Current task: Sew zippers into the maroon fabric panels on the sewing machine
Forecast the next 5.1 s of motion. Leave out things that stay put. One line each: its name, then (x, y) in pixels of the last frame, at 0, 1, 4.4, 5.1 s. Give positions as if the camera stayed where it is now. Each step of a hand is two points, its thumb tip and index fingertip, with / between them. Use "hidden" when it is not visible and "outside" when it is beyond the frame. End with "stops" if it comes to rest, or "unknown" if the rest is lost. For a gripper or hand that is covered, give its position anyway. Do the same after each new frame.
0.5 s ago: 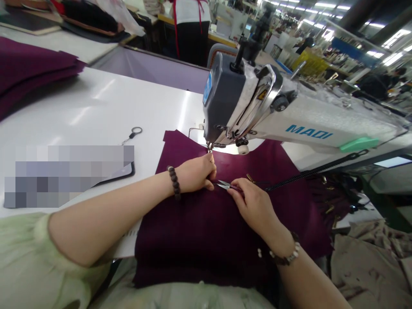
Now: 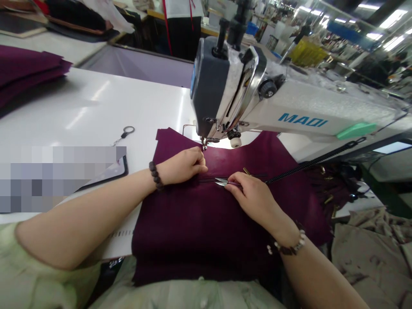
small metal thread snips: (224, 182) (209, 177) hidden hidden
beige pocket lining: hidden hidden (242, 200) (231, 188)
right hand: (228, 185)/(229, 186) (212, 178)/(217, 181) (264, 169)/(252, 155) (238, 237)/(232, 215)

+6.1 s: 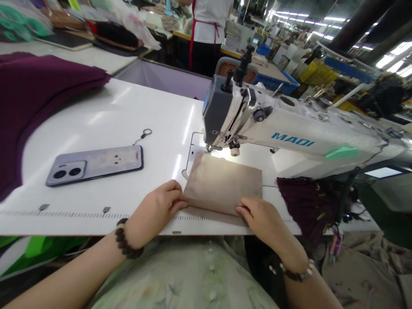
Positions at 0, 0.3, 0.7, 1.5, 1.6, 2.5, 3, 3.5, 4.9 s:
beige pocket lining: (223, 187) (224, 186) (235, 196) (228, 196) (229, 193) (229, 194) (229, 194) (230, 193) (232, 191)
maroon zipper with brass pull: hidden hidden hidden hidden hidden hidden hidden (325, 183) (210, 183)
left hand: (186, 198)/(183, 206) (187, 193)/(182, 199) (194, 180)/(207, 176) (204, 166)/(205, 160) (204, 166)/(205, 160) unknown
right hand: (240, 207)/(243, 215) (239, 207)/(242, 213) (226, 208)/(209, 193) (208, 187)/(206, 168) (208, 185)/(206, 167) (215, 272)/(202, 247) (318, 203)/(306, 190) (314, 187)/(308, 181) (218, 191)/(202, 191)

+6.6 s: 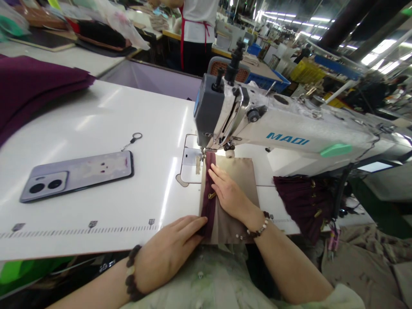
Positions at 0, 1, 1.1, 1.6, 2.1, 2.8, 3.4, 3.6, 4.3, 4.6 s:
beige pocket lining: (232, 199) (233, 201) (232, 206) (232, 211) (231, 209) (227, 202) stops
maroon zipper with brass pull: (209, 197) (208, 200) (208, 208) (209, 211) (207, 209) (204, 200) (207, 199) (206, 200) stops
left hand: (200, 232)/(209, 222) (200, 239)/(210, 240) (200, 244)/(213, 250) (201, 179)/(205, 176) (202, 180)/(206, 172) (200, 176)/(204, 166) (200, 242)/(205, 239) (199, 247)/(207, 236) (201, 243)/(206, 240) (202, 243)/(204, 243)
right hand: (214, 185)/(206, 171) (211, 187)/(206, 172) (211, 192)/(205, 177) (212, 194)/(204, 178) (211, 192)/(203, 176) (208, 185)/(202, 169) stops

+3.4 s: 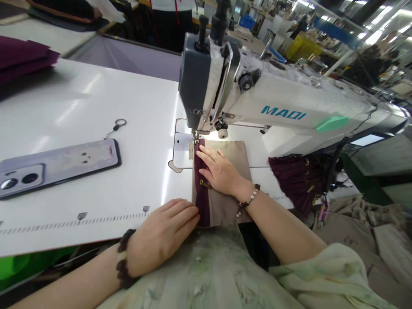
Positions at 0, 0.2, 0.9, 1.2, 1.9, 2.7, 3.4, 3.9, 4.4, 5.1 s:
beige pocket lining: (223, 183) (222, 185) (221, 184) (221, 184) (223, 186) (223, 183) (227, 182) (223, 160) (224, 158) (231, 163)
maroon zipper with brass pull: (202, 183) (200, 184) (198, 184) (197, 184) (199, 185) (200, 184) (202, 188) (199, 176) (197, 175) (198, 157)
maroon fabric panel with slit: hidden hidden hidden hidden hidden hidden hidden outside hidden (132, 178)
left hand: (196, 224)/(201, 221) (196, 229)/(203, 218) (196, 224)/(202, 222) (197, 225)/(201, 225) (195, 228)/(204, 223) (197, 226)/(199, 228) outside outside unknown

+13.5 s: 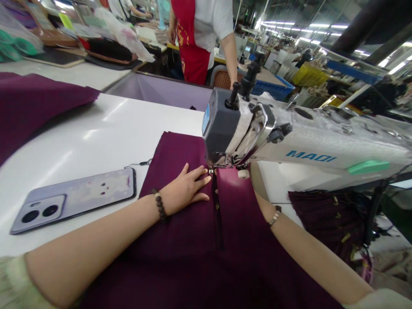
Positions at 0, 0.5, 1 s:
maroon zipper with brass pull: (217, 209) (219, 210) (221, 242)
maroon fabric panel with slit: (206, 236) (207, 239) (212, 263)
left hand: (208, 197)/(210, 179) outside/(214, 238) outside/(224, 271)

